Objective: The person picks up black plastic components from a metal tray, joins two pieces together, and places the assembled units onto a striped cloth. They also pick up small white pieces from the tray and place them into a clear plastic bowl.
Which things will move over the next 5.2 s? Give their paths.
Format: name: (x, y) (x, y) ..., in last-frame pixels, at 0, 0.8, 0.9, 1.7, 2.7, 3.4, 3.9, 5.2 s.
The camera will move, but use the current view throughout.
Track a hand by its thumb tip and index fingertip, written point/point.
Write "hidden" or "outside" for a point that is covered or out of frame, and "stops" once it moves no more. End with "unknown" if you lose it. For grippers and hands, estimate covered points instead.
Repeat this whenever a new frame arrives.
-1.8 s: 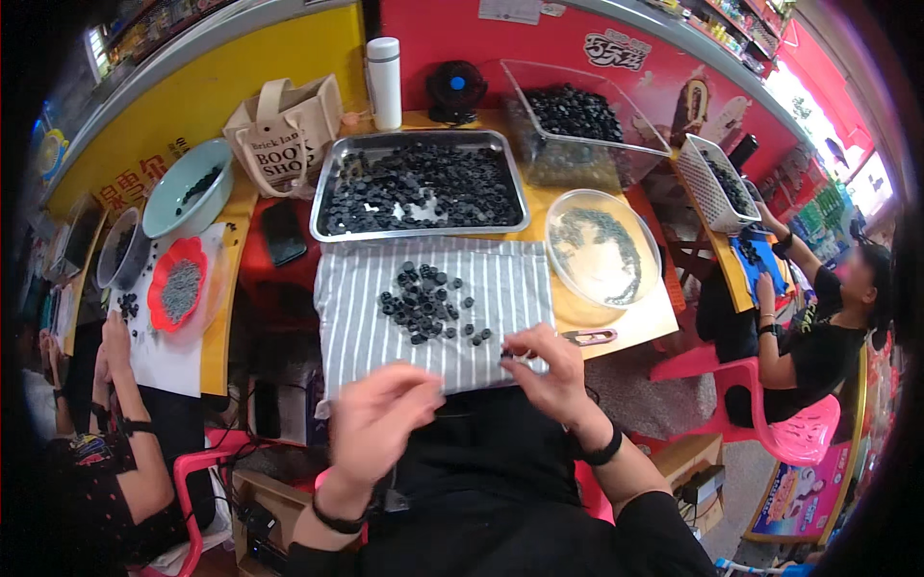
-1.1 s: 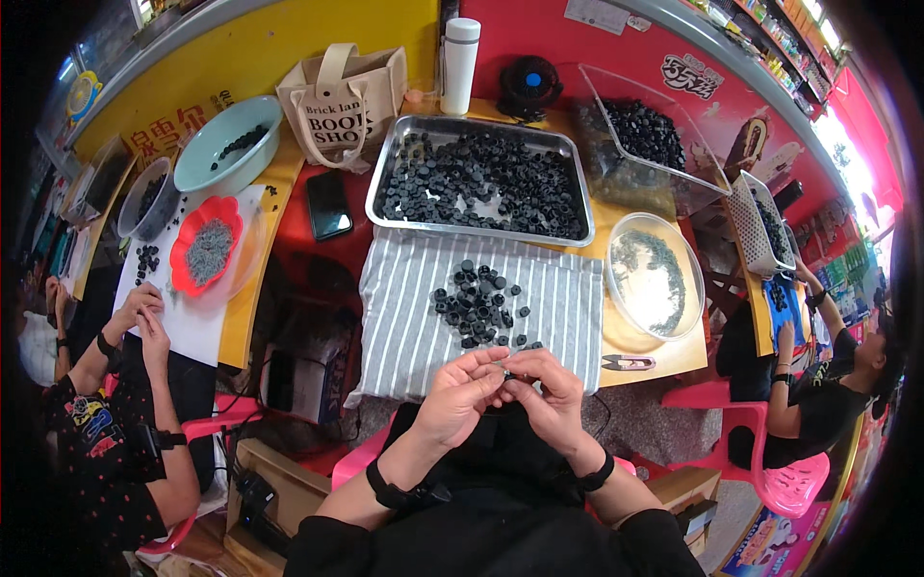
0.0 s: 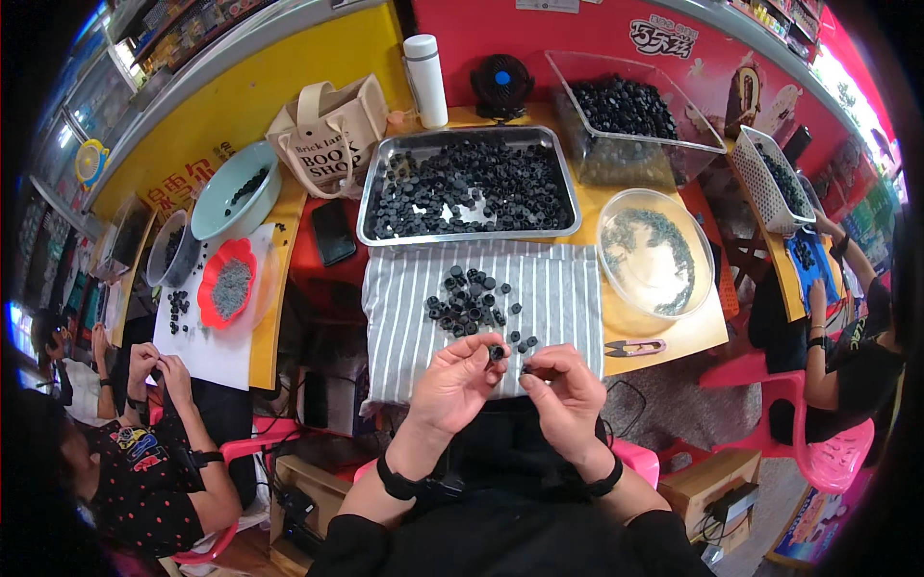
round black plastic cap: (497, 352) (507, 363) (507, 363) (514, 367) (510, 372) (511, 374) (509, 376) hidden
left hand: (480, 351)/(495, 338) (487, 362)/(499, 351) (488, 362)/(500, 351) (498, 367)/(505, 360) (495, 370)/(501, 368) (496, 373)/(502, 368) (498, 377)/(499, 371) (511, 371)/(515, 350)
right hand: (526, 379)/(533, 365) (515, 378)/(524, 368) (515, 377)/(524, 368) (517, 379)/(526, 374) (515, 384)/(521, 382) (508, 385)/(525, 377) (506, 388)/(519, 367) (615, 218)/(625, 204)

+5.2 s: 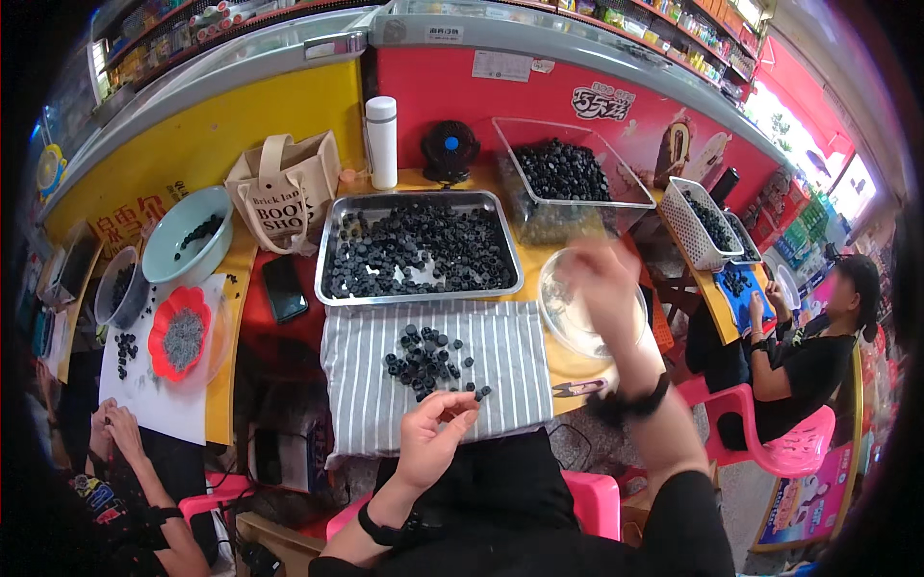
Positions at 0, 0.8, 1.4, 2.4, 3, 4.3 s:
left hand: (475, 416)/(476, 397) (533, 403)/(515, 388) (457, 404)/(454, 409) (448, 401)/(458, 392) (445, 406)/(453, 398) (445, 414)/(453, 401)
right hand: (562, 276)/(570, 262) (503, 345)/(512, 331) (448, 362)/(443, 345) (522, 375)/(522, 372) (472, 389)/(472, 385) (480, 388)/(483, 387)

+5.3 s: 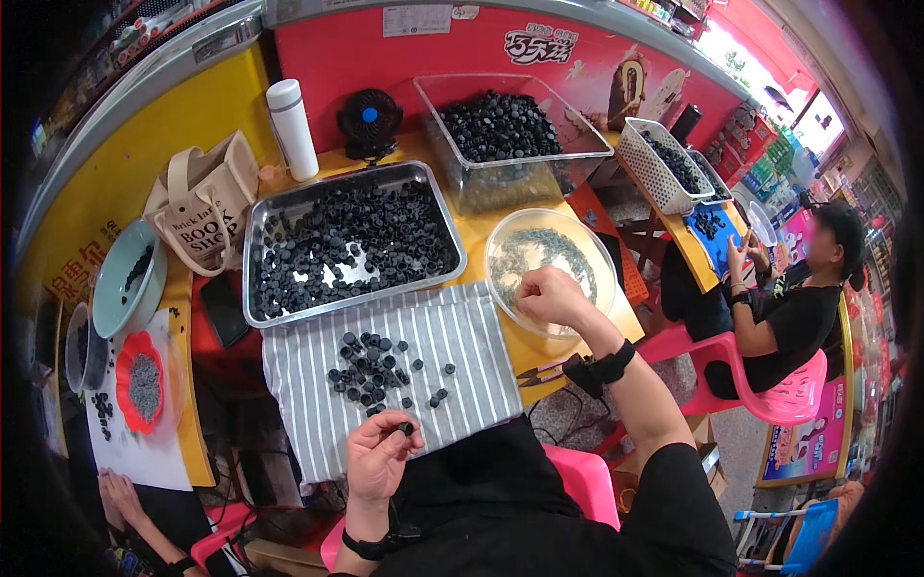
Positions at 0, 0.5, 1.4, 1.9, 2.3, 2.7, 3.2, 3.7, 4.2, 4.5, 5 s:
small black plastic insert: hidden hidden hidden hidden hidden hidden hidden (450, 391) (426, 426) (419, 432) hidden
right hand: (525, 300)/(528, 299) (537, 295)/(538, 295) (541, 286)/(534, 281) (468, 362)/(463, 355) (466, 356)/(462, 349) (455, 356)/(449, 349) (475, 362)/(471, 350) (455, 400)/(448, 388) (425, 438)/(426, 423) (419, 439)/(423, 430) (416, 438)/(416, 429)

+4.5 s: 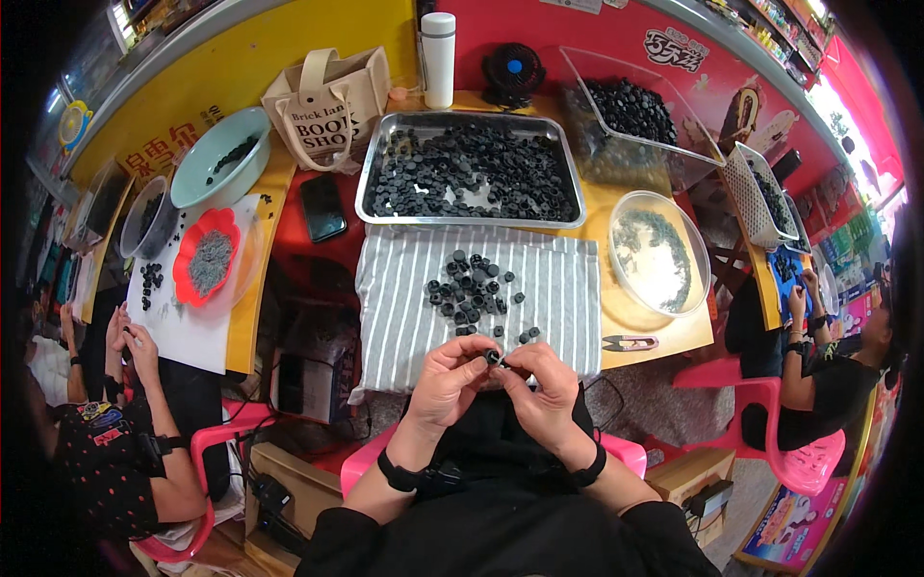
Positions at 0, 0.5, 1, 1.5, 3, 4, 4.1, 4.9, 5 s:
left hand: (481, 359)/(489, 344) (484, 363)/(492, 347) (477, 359)/(486, 345) (476, 359)/(486, 344) (478, 361)/(488, 353) (482, 368)/(485, 344) (483, 368)/(486, 343) (494, 359)/(505, 344) (502, 366)/(513, 358)
right hand: (499, 371)/(508, 361) (495, 370)/(502, 359) (496, 370)/(503, 354) (496, 369)/(506, 359) (483, 368)/(501, 366) (482, 356)/(493, 344) (484, 355)/(493, 344) (678, 109)/(683, 100) (628, 151)/(629, 136)

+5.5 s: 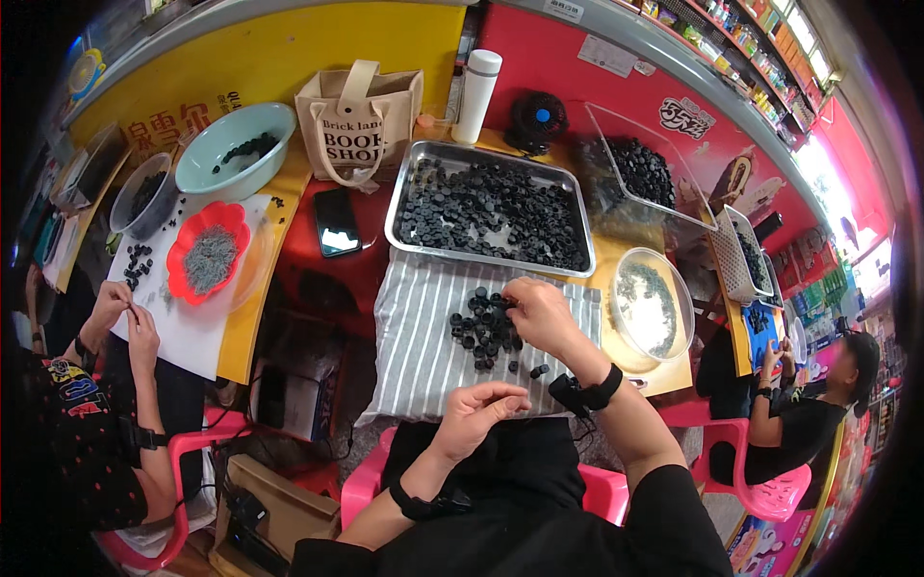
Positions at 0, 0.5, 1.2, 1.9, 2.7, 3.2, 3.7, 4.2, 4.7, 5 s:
round black plastic cap: hidden (516, 359) (499, 381) (490, 385) (495, 383) stops
left hand: (514, 401)/(524, 393) (496, 379)/(507, 364) (492, 390)/(494, 376) (486, 395)/(484, 377) (490, 393)/(490, 376) (496, 395)/(496, 378) (499, 397)/(497, 378) (499, 395)/(500, 378) (497, 395)/(497, 376) (491, 391)/(495, 374)
right hand: (512, 309)/(508, 295) (523, 366)/(527, 349) (525, 321)/(527, 314) (636, 322)/(639, 318) (642, 318)/(638, 315) (564, 350)/(565, 345) (564, 352)/(565, 344) (558, 344)/(555, 336) (559, 364)/(560, 349) (548, 357)/(549, 349)

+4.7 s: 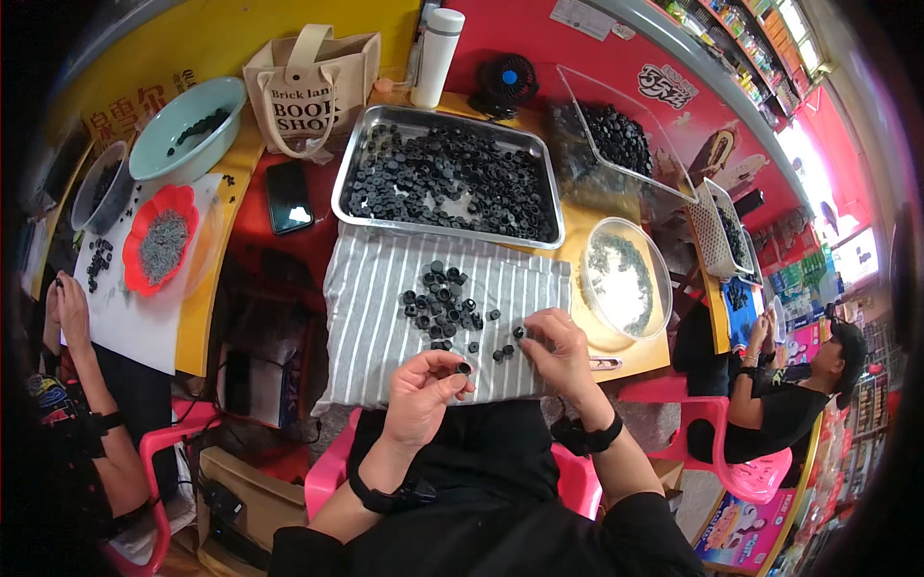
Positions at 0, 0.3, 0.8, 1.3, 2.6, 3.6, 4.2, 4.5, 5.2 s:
right hand: (528, 344)/(530, 329) (517, 338)/(517, 329) (498, 372)/(506, 359) (476, 382)/(477, 371) (473, 387)/(475, 379) (475, 394)/(474, 385) (467, 387)/(476, 385) (472, 383)/(477, 379) (476, 382)/(479, 383)

